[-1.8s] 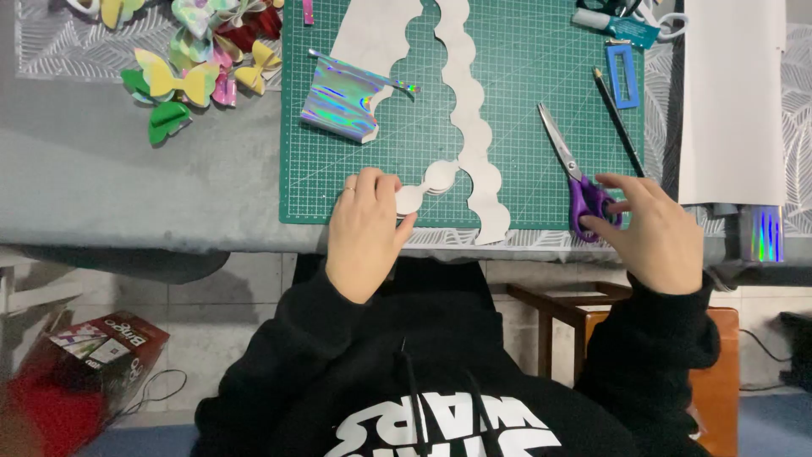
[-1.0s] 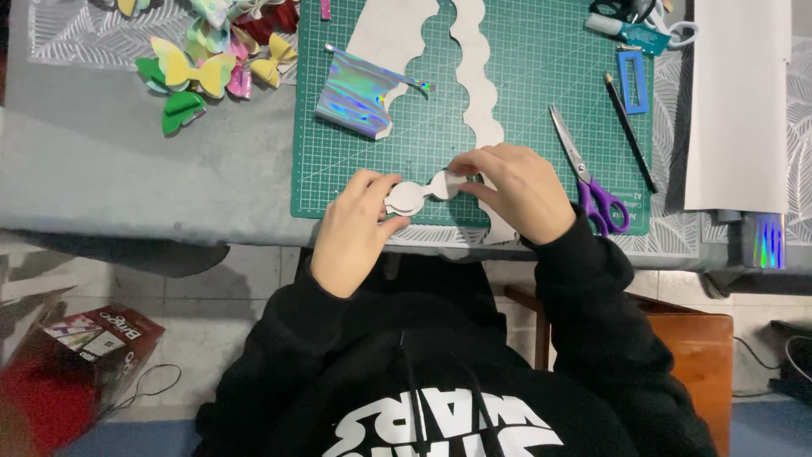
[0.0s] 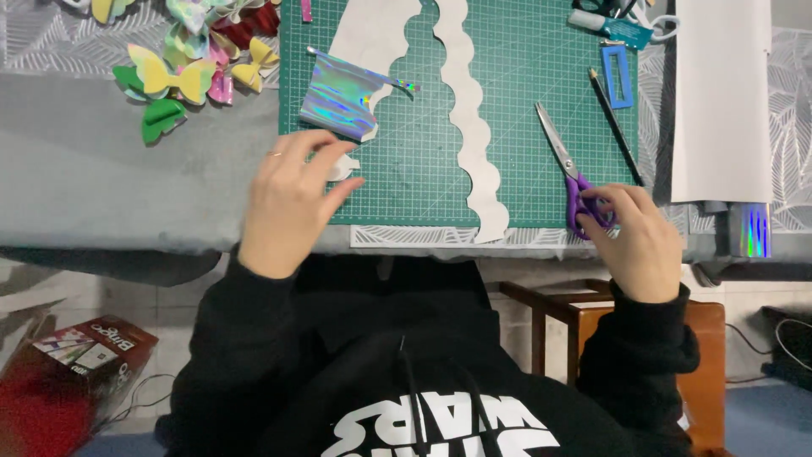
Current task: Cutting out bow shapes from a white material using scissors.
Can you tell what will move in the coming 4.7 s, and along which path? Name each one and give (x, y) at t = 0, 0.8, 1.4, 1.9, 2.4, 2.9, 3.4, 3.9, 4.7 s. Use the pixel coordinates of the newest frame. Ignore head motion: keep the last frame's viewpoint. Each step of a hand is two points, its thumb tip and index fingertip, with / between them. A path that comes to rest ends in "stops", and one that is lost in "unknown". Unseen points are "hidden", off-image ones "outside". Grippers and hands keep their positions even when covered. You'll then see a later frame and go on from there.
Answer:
purple-handled scissors: (572, 174) (630, 214) (613, 220) (539, 208) (538, 215) (493, 285) (470, 270) stops
long white scalloped strip: (467, 108) (448, 106) (539, 81) (463, 141) (456, 151) (450, 142) (454, 147) (456, 151) (455, 154)
stack of white bow cutouts: (340, 166) (291, 167) stops
left hand: (356, 183)/(346, 148) (461, 125)/(456, 128) (542, 91)/(530, 73) (474, 173)/(464, 170) (459, 239)/(452, 247) (452, 229)/(449, 235) (461, 238)/(456, 240) stops
right hand: (580, 217)/(591, 195) (598, 235)/(618, 211) (554, 230)/(585, 224) (485, 236)/(513, 225) (485, 246)/(516, 232) (479, 340)/(479, 316) (455, 325)/(463, 305) (453, 323)/(463, 306) (450, 327)/(469, 313)

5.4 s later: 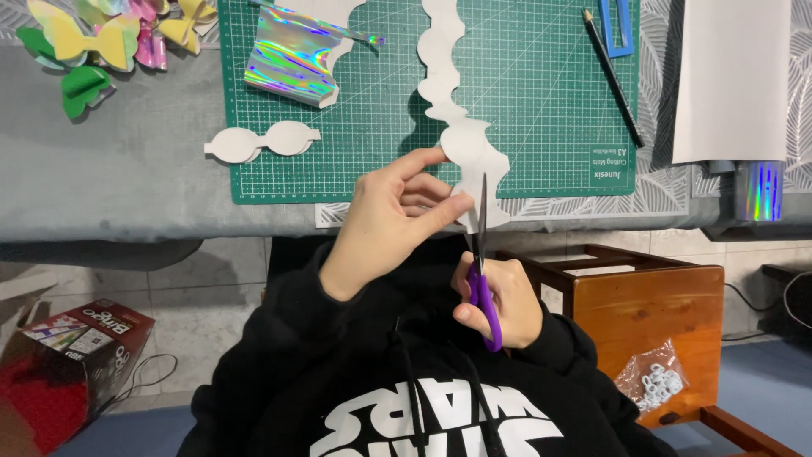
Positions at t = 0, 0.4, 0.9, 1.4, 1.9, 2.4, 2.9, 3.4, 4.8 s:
purple-handled scissors: (478, 258) (494, 246) (494, 247) (494, 248) (495, 249) (496, 254) (499, 256) (500, 258) (496, 266)
long white scalloped strip: (454, 117) (441, 121) (442, 125) (443, 126) (443, 128) (441, 127) (445, 122) (452, 120) (465, 130)
left hand: (465, 203)/(459, 156) (481, 217)/(448, 150) (481, 218)/(453, 161) (482, 220)/(450, 155) (482, 220)/(454, 154) (476, 222)/(433, 145) (484, 228)/(434, 137) (487, 232)/(448, 134) (478, 241)/(455, 143)
right hand: (452, 313)/(471, 295) (470, 310)/(460, 284) (474, 317)/(458, 284) (476, 314)/(459, 286) (478, 315)/(461, 291) (480, 320)/(474, 304) (485, 319)/(471, 290) (485, 322)/(479, 303) (485, 332)/(485, 311)

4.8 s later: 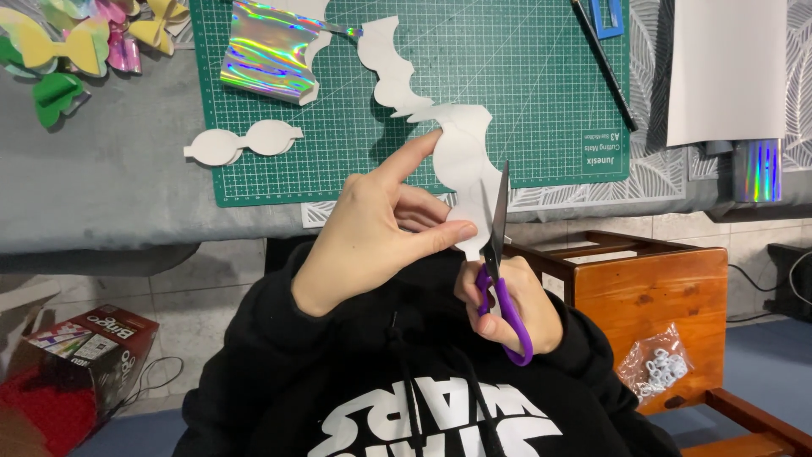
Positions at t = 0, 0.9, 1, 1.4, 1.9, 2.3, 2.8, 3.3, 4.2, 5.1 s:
long white scalloped strip: (450, 118) (460, 117) (462, 117) (465, 119) (469, 122) (474, 125) (479, 131) (487, 134) (491, 144) (493, 135)
left hand: (469, 233)/(442, 132) (470, 235)/(452, 132) (470, 237)/(455, 135) (467, 237)/(456, 134) (467, 242)/(466, 140) (466, 242)/(469, 142) (463, 246)/(475, 149) (463, 241)/(484, 151) (464, 249)/(490, 158) (471, 227)/(481, 148)
right hand: (480, 327)/(482, 304) (485, 329)/(477, 299) (486, 330)/(480, 302) (487, 334)/(490, 304) (490, 335)/(490, 302) (494, 336)/(498, 306) (499, 343)/(518, 310) (508, 334)/(507, 294) (504, 339)/(532, 301) (487, 327)/(501, 305)

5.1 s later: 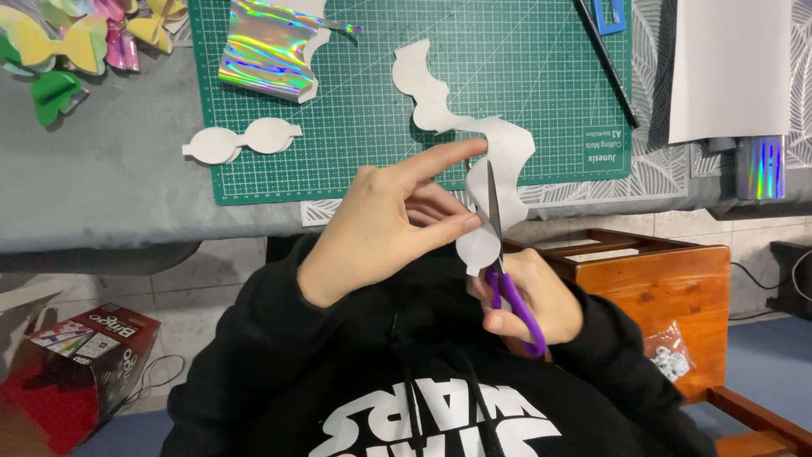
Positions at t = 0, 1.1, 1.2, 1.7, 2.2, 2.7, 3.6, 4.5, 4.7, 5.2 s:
purple-handled scissors: (497, 258) (493, 256) (492, 256) (496, 253) (497, 250) (500, 250) (502, 247) (507, 237) stops
long white scalloped strip: (495, 131) (496, 125) (499, 127) (501, 122) (501, 121) (502, 124) (485, 127) (467, 134) stops
left hand: (472, 224)/(483, 143) (482, 231)/(481, 129) (481, 212)/(482, 130) (488, 209)/(484, 127) (487, 213)/(483, 128) (486, 214)/(485, 133) (497, 202)/(481, 132) (500, 210)/(478, 150) (499, 210)/(474, 149) (496, 202)/(468, 132)
right hand: (488, 325)/(502, 303) (467, 315)/(480, 299) (464, 315)/(480, 297) (469, 310)/(472, 285) (472, 308)/(476, 287) (473, 306)/(481, 289) (480, 312)/(476, 283) (487, 311)/(468, 275) (490, 310)/(470, 279) (481, 310)/(474, 284)

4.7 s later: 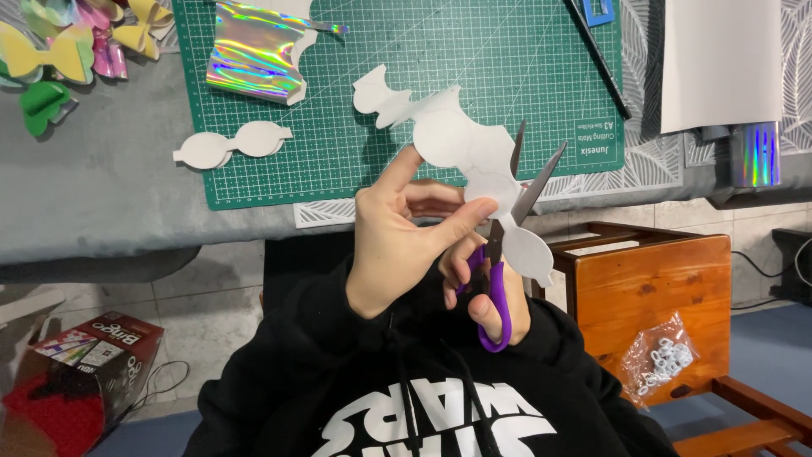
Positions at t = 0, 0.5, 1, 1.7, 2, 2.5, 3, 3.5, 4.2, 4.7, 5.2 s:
purple-handled scissors: (497, 236) (496, 237) (499, 237) (502, 239) (502, 243) (500, 249) (499, 254) stops
long white scalloped strip: (452, 135) (452, 130) (455, 134) (461, 131) (468, 135) (471, 138) (474, 141) (486, 144) (486, 146) (496, 146) (505, 151)
left hand: (487, 209)/(460, 148) (484, 201)/(453, 131) (482, 209)/(466, 124) (481, 206)/(456, 124) (481, 218)/(465, 118) (480, 222)/(466, 119) (476, 227)/(465, 119) (481, 225)/(463, 120) (475, 228)/(463, 119) (470, 225)/(475, 123) (472, 230)/(486, 124)
right hand: (481, 309)/(463, 278) (472, 309)/(467, 283) (481, 308)/(470, 280) (479, 311)/(478, 289) (486, 319)/(476, 285) (485, 317)/(479, 303) (481, 323)/(490, 302) (492, 323)/(469, 294) (489, 328)/(503, 302) (495, 331)/(501, 295) (501, 331)/(510, 296)

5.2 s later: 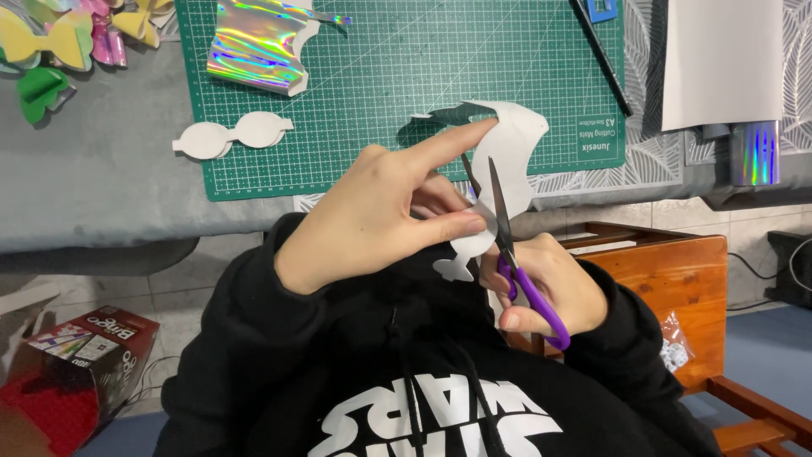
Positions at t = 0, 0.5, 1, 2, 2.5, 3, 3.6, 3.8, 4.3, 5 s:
long white scalloped strip: (511, 145) (513, 152) (521, 160) (524, 155) (513, 126) (513, 125) (501, 131) stops
left hand: (476, 225)/(492, 118) (475, 232)/(496, 129) (478, 238)/(514, 135) (477, 215)/(508, 123) (482, 212)/(488, 113) (482, 217)/(488, 114) (484, 210)/(475, 116) (482, 194)/(472, 103) (484, 198)/(478, 105) (489, 205)/(484, 113)
right hand: (504, 327)/(512, 293) (508, 332)/(534, 296) (524, 336)/(528, 291) (514, 327)/(541, 291) (493, 315)/(482, 292) (478, 310)/(476, 283) (469, 308)/(469, 285) (464, 308)/(469, 283) (466, 305)/(470, 277) (471, 305)/(471, 275)

